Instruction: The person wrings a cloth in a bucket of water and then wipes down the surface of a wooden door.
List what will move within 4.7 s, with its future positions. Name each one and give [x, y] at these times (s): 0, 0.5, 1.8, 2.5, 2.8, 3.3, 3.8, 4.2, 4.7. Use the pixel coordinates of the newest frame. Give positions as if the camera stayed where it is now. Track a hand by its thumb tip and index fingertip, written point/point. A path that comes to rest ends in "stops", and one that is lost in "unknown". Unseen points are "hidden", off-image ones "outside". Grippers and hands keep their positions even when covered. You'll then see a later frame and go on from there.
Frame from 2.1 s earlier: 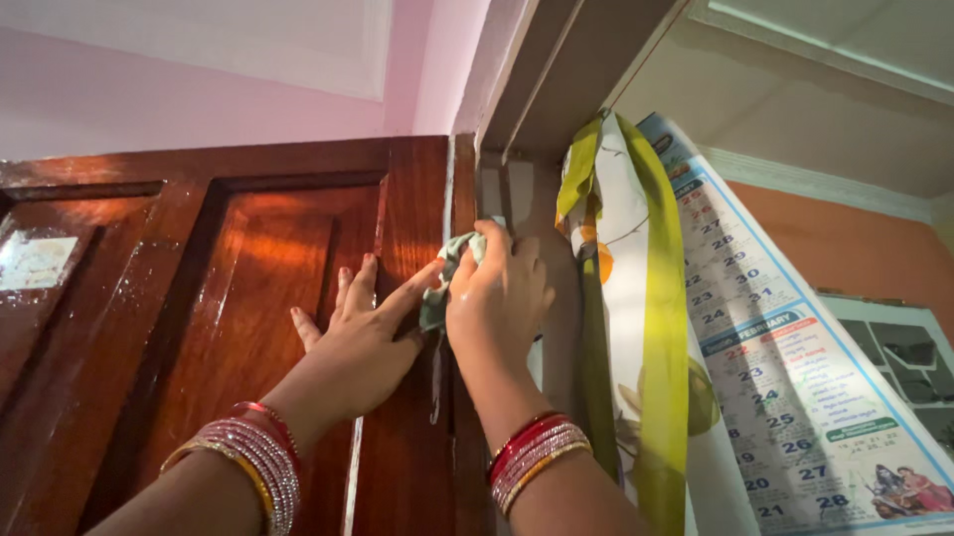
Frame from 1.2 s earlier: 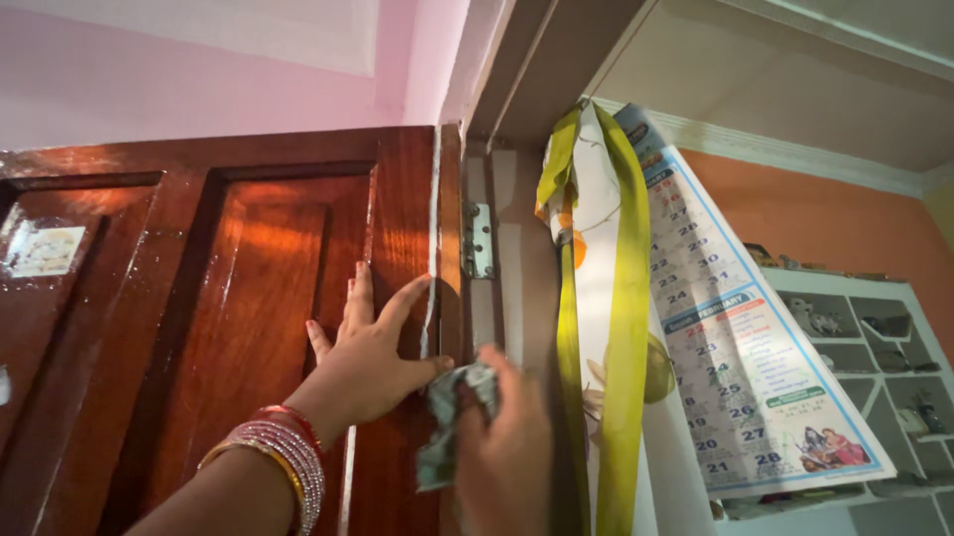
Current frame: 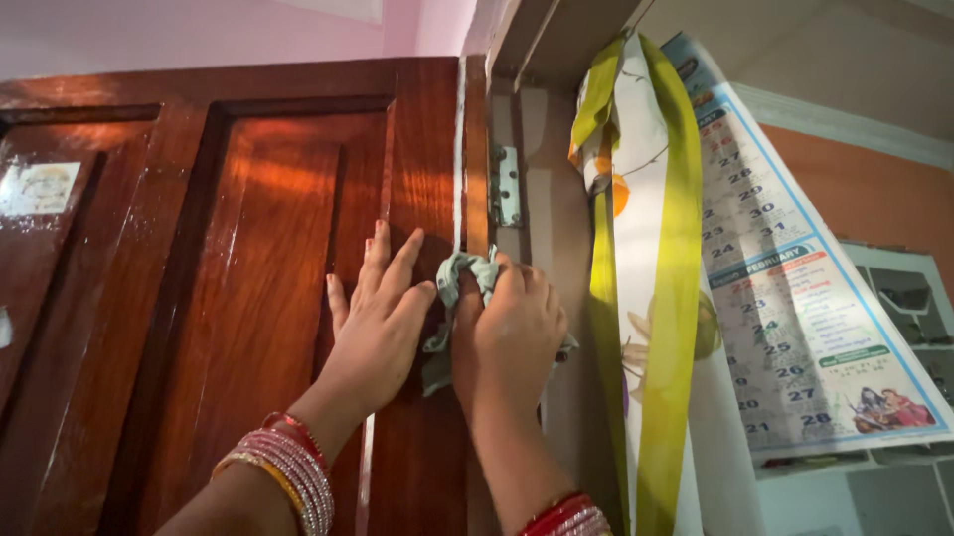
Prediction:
pale green cloth: [462, 298] [446, 454] [321, 368] [178, 392] [151, 346] outside [25, 282] outside outside
left hand: [424, 308]/[431, 301] [417, 369]/[391, 293] [167, 414]/[171, 344] [94, 408]/[128, 346] outside outside outside outside outside
right hand: [471, 285]/[501, 260] [453, 423]/[488, 390] [284, 402]/[280, 315] [115, 436]/[104, 351] [95, 391]/[79, 305] outside outside outside outside

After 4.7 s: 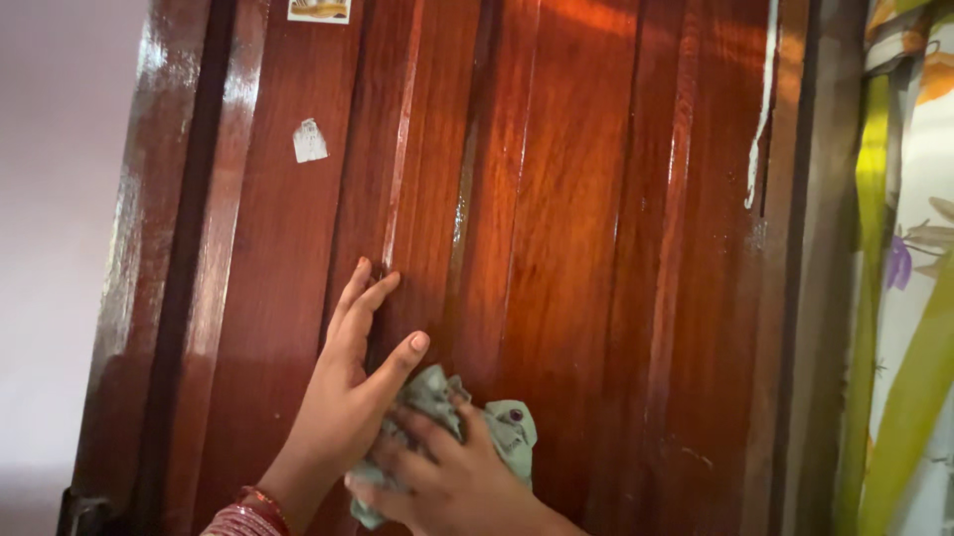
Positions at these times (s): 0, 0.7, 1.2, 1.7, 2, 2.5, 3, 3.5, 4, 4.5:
pale green cloth: [444, 435] [506, 412] [518, 502] [645, 396] [655, 502] [678, 372] outside [863, 457] [849, 494] outside
left hand: [418, 335]/[395, 278] [452, 367]/[424, 304] [481, 394]/[442, 329] [573, 394]/[556, 324] [605, 434]/[592, 359] [598, 426]/[592, 361] [638, 462]/[606, 397] [771, 463]/[729, 401] [798, 488]/[773, 403] outside/[755, 444]
right hand: [385, 513]/[365, 484] [461, 463]/[444, 430] outside [602, 422]/[630, 373] [608, 524]/[649, 477] [636, 402]/[657, 342] outside [806, 481]/[830, 423] [819, 527]/[838, 462] outside/[856, 497]

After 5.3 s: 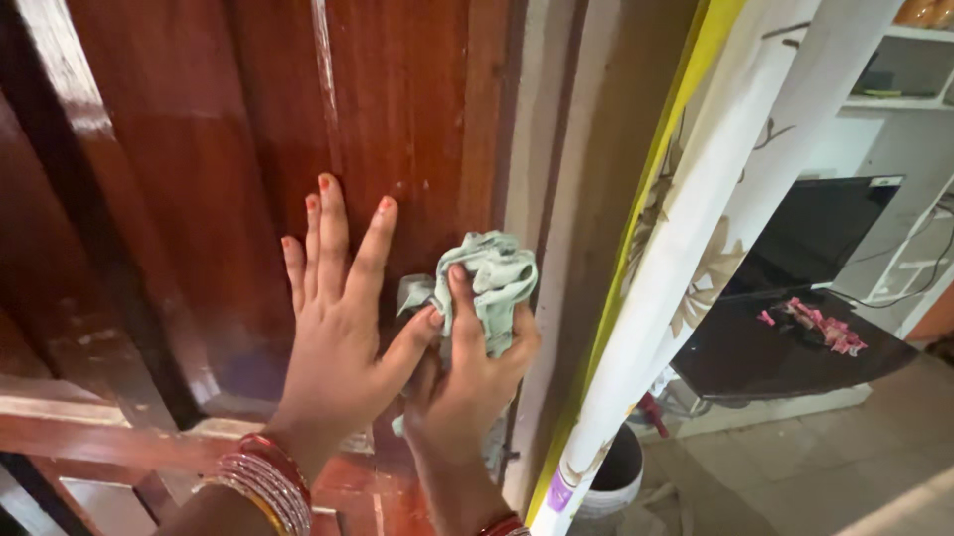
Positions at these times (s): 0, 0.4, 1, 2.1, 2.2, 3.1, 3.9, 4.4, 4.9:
pale green cloth: [477, 305] [485, 345] [677, 137] outside outside outside [386, 213] [389, 304] [384, 358]
left hand: [434, 312]/[381, 205] [444, 342]/[405, 239] [612, 102]/outside outside outside outside [278, 220]/[237, 153] [290, 327]/[311, 263] [286, 376]/[300, 314]
right hand: [428, 325]/[457, 277] [458, 383]/[478, 329] [617, 181]/[674, 97] outside outside outside [328, 252]/[315, 215] [323, 346]/[326, 314] [330, 397]/[327, 358]

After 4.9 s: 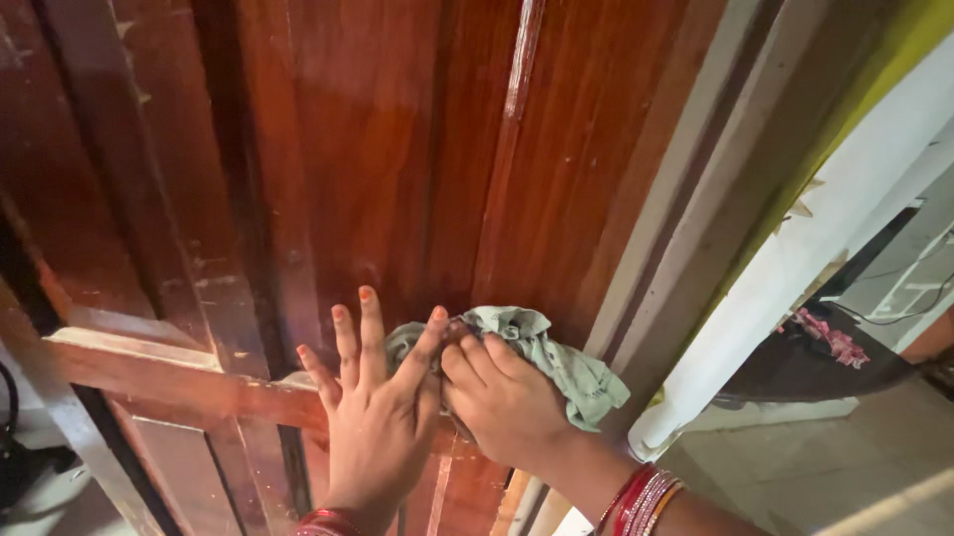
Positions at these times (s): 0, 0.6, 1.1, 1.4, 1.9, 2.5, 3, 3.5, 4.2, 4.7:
pale green cloth: [510, 357] [457, 392] [348, 220] [381, 129] [345, 189] [294, 31] [250, 188] outside [218, 236] outside
left hand: [425, 375]/[439, 314] [491, 425]/[458, 276] [356, 226]/[340, 160] [289, 135]/[299, 149] [230, 89]/[157, 44] [125, 78]/[76, 80] [30, 14]/[35, 105] [35, 11]/[30, 98] [3, 75]/[15, 135] [50, 61]/[84, 131]
right hand: [459, 395]/[453, 356] [438, 376]/[443, 314] [343, 345]/[315, 238] [391, 198]/[291, 120] [296, 289]/[284, 250] [240, 132]/[201, 69] [233, 273]/[127, 208] [155, 55]/outside [200, 311]/[128, 244] outside

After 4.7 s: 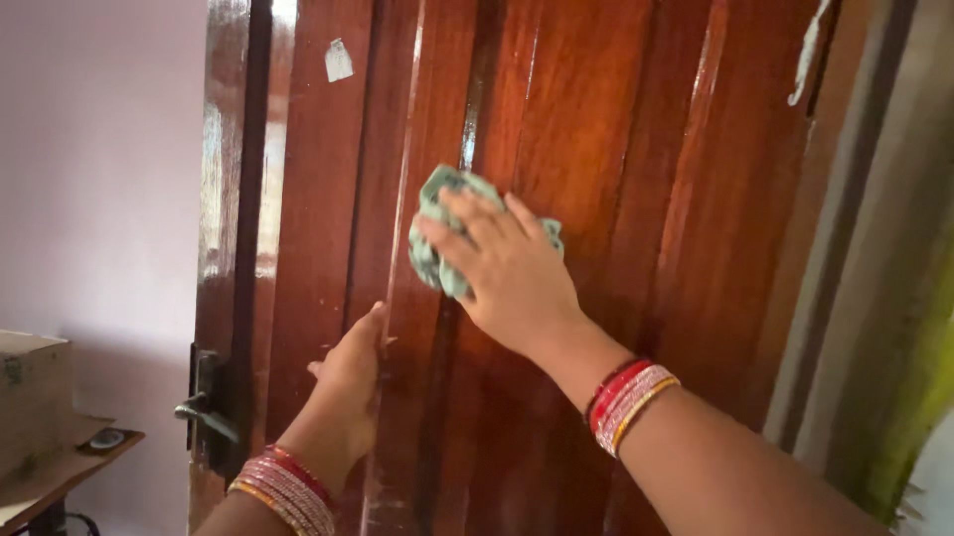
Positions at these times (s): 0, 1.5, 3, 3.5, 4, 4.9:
pale green cloth: [470, 231] [381, 396] outside [418, 428] [378, 514] outside
left hand: [379, 304]/[363, 335] [280, 304]/[294, 332] [361, 429]/[324, 462] [345, 414]/[368, 447] [297, 465]/[310, 479] outside
right hand: [458, 283]/[414, 231] [356, 471]/[330, 419] outside [417, 486]/[384, 410] outside/[341, 517] outside

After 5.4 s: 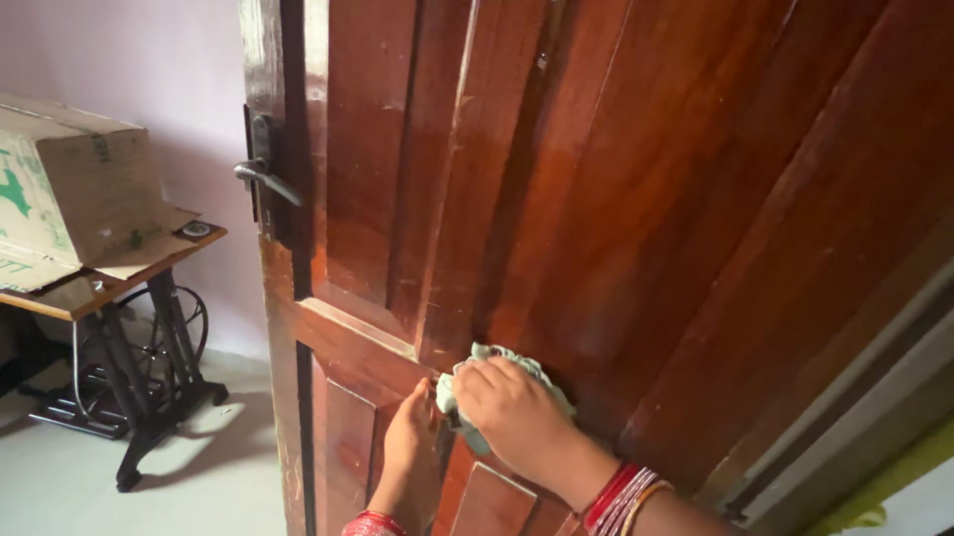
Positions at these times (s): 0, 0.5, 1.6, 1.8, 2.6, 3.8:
pale green cloth: [496, 392] [544, 424] [507, 391] [547, 411] [660, 484] [587, 439]
left hand: [421, 392]/[434, 386] [426, 389]/[435, 380] [417, 372]/[446, 369] [455, 363]/[470, 374] [502, 390]/[511, 390] [492, 368]/[471, 391]
right hand: [473, 403]/[456, 377] [519, 435]/[507, 405] [480, 380]/[482, 381] [528, 407]/[526, 401] [640, 486]/[622, 460] [546, 449]/[542, 425]

